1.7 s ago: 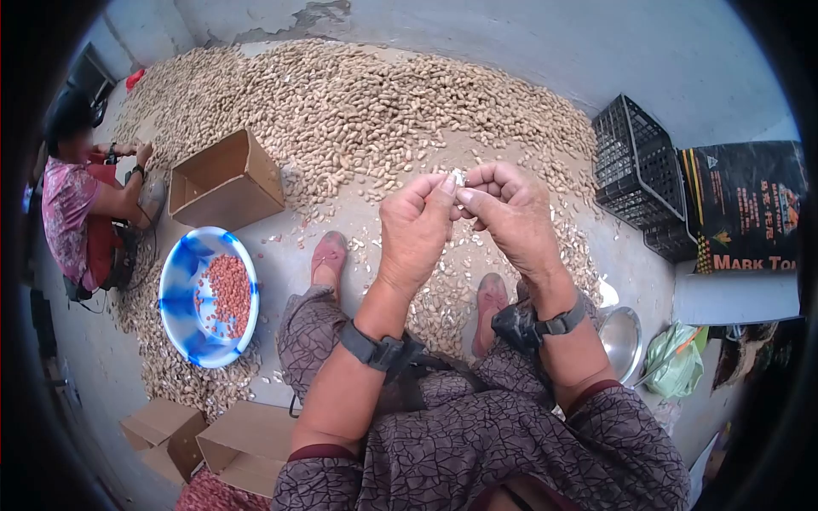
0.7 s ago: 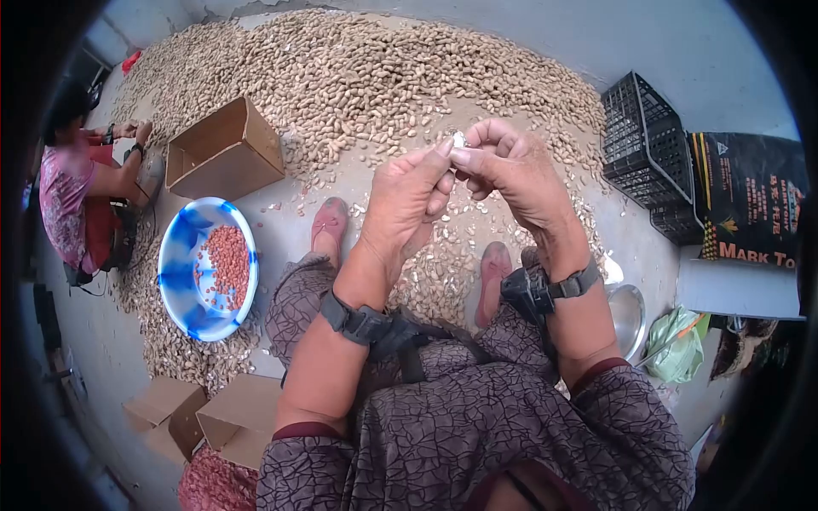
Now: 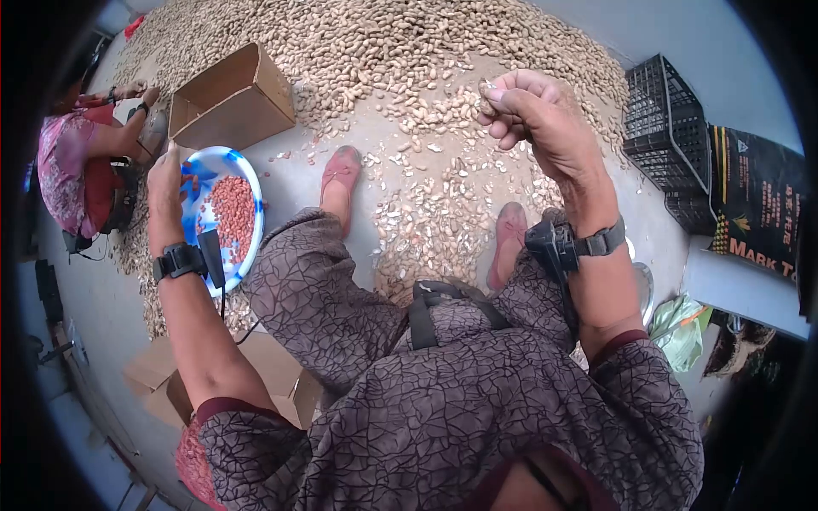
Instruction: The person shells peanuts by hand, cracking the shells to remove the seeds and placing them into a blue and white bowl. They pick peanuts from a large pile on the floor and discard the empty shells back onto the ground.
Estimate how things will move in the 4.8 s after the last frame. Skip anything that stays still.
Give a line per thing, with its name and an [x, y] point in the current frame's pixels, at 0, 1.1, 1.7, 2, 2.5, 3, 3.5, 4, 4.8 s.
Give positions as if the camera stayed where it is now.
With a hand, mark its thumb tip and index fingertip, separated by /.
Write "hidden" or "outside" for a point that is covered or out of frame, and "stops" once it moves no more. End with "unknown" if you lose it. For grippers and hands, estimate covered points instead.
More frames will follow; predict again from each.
cracked peanut pod: [487, 91] [504, 95] [514, 96] [519, 100] [507, 99] [495, 82] [497, 71] [479, 81] [489, 87]
left hand: [174, 146]/[186, 154] [497, 86]/[496, 90] [500, 99]/[519, 86] [506, 99]/[528, 88] [497, 96]/[512, 95] [486, 80]/[500, 80] [492, 74]/[510, 77] [463, 76]/[483, 83] [488, 93]/[504, 106]
right hand: [493, 90]/[493, 104] [519, 97]/[516, 96] [507, 115]/[487, 92] [505, 116]/[496, 110] [482, 103]/[481, 105] [500, 81]/[496, 105] [507, 67]/[502, 95] [493, 85]/[490, 99] [504, 87]/[499, 97]

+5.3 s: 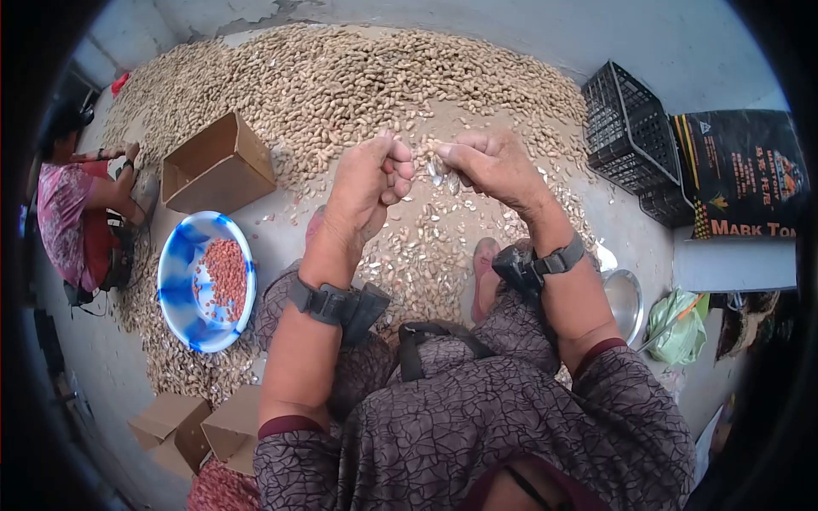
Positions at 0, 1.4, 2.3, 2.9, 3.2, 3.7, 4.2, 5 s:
left hand: [388, 133]/[400, 158] [332, 137]/[340, 134] [327, 157]/[335, 156] [327, 159]/[336, 155] [326, 160]/[333, 157] [326, 159]/[334, 157] [328, 160]/[336, 157] [337, 158]/[345, 156]
right hand: [442, 148]/[449, 166] [408, 176]/[408, 155] [401, 204]/[399, 190] [415, 187]/[412, 187] [409, 213]/[420, 209] [415, 221]/[417, 220] [406, 212]/[410, 213] [395, 207]/[400, 206]

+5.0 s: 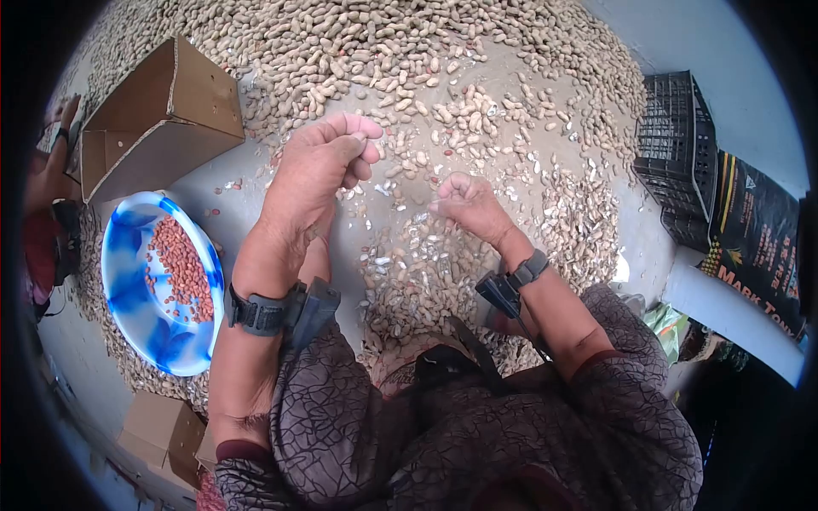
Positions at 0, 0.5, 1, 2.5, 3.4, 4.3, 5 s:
tan peanut pod: hidden hidden hidden [663, 327] [681, 320] [646, 325] [650, 331]
left hand: [364, 137]/[379, 133] [574, 218]/[554, 207] [692, 355]/[671, 366] [660, 346]/[664, 321] [672, 309]/[667, 296] [648, 257]/[648, 282] [648, 258]/[643, 294]
right hand: [434, 207]/[441, 204] [577, 233]/[586, 227] [669, 376]/[668, 362] [705, 273]/[661, 309] [705, 339]/[685, 333] [646, 358]/[660, 340] [658, 371]/[668, 356]

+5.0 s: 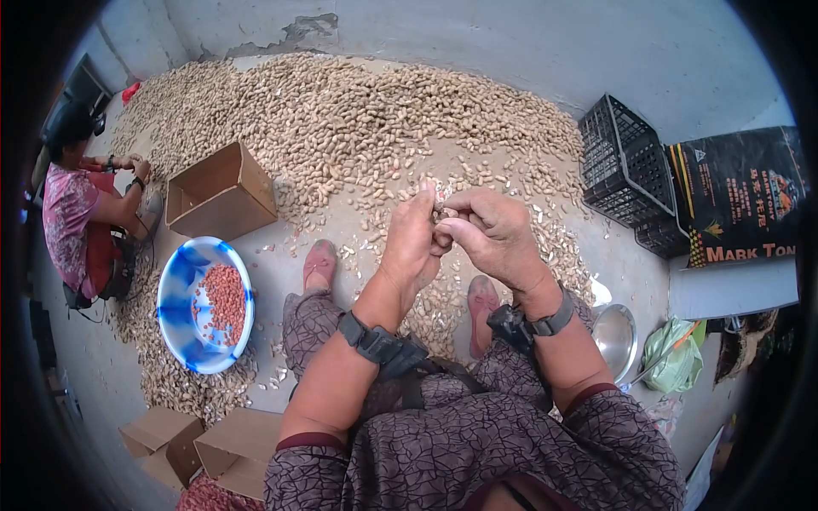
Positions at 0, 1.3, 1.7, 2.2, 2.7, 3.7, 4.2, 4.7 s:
tan peanut pod: hidden hidden hidden hidden hidden [465, 201] [463, 200] [448, 204]
left hand: [425, 182]/[445, 205] [433, 189]/[449, 198] [428, 188]/[448, 202] [441, 206]/[453, 210] [404, 187]/[420, 184] [453, 197]/[456, 200] [462, 201]/[465, 198] [429, 188]/[446, 199]
right hand: [448, 224]/[447, 213] [458, 205]/[454, 215] [457, 208]/[454, 215] [460, 210]/[455, 212] [466, 218]/[474, 232] [480, 194]/[475, 203] [476, 196]/[473, 199] [461, 207]/[457, 209]

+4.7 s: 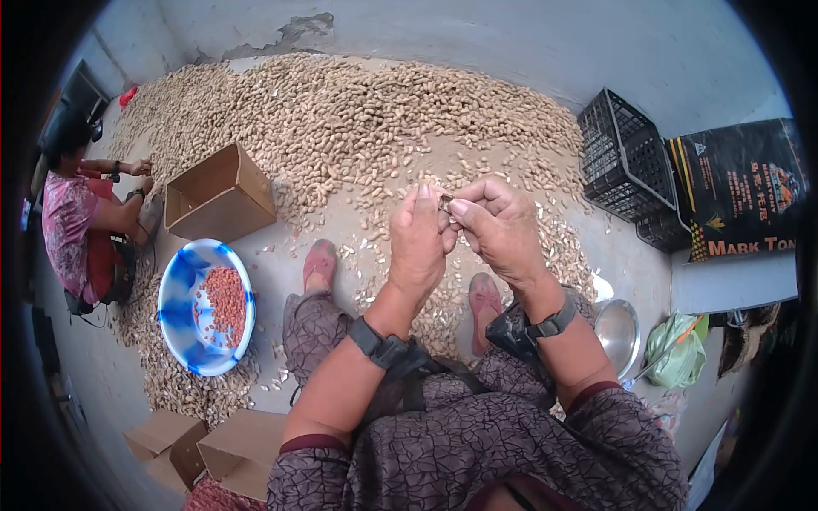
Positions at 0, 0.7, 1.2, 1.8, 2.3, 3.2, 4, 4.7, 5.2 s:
tan peanut pod: [445, 202] [441, 199] [454, 206] [447, 207] [451, 212] [469, 197] [451, 207] [459, 203] [452, 203]
left hand: [426, 186]/[443, 197] [421, 181]/[440, 196] [439, 184]/[448, 196] [421, 185]/[452, 206] [427, 186]/[455, 208] [431, 190]/[454, 197] [433, 188]/[458, 204] [451, 201]/[459, 199] [441, 201]/[453, 203]
right hand: [457, 205]/[454, 206] [445, 224]/[444, 211] [465, 199]/[460, 201] [457, 207]/[460, 214] [465, 212]/[472, 219] [480, 185]/[470, 198] [465, 205]/[460, 204] [468, 192]/[467, 199] [453, 210]/[452, 207]

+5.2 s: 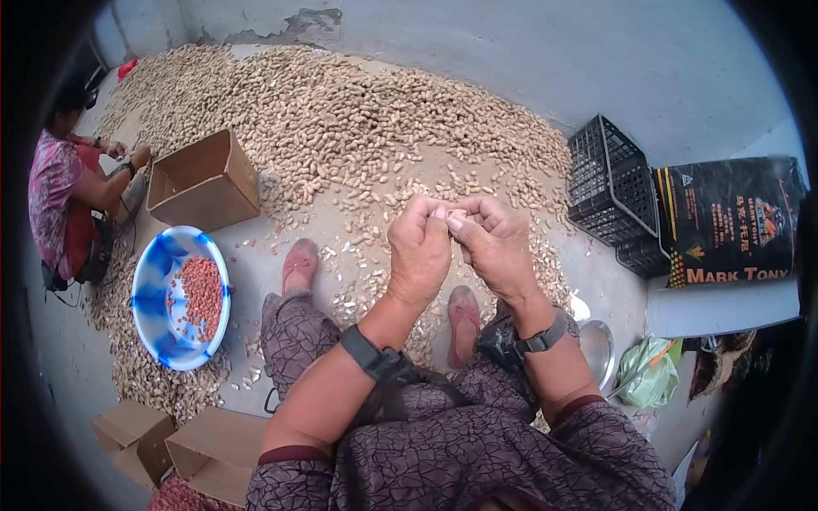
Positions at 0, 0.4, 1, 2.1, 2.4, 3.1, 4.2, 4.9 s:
small peanut pod: hidden hidden hidden hidden hidden [454, 215] [469, 237] [453, 207]
left hand: [442, 210]/[452, 214] [438, 209]/[447, 216] [442, 208]/[452, 210] [429, 207]/[444, 213] [423, 200]/[437, 205] [440, 211]/[459, 210] [469, 238]/[475, 244] [451, 225]/[457, 223]
right hand: [454, 221]/[452, 217] [459, 216]/[454, 215] [471, 199]/[460, 218] [458, 216]/[465, 201] [485, 192]/[457, 233] [476, 213]/[465, 209] [486, 206]/[480, 186] [457, 210]/[454, 197]

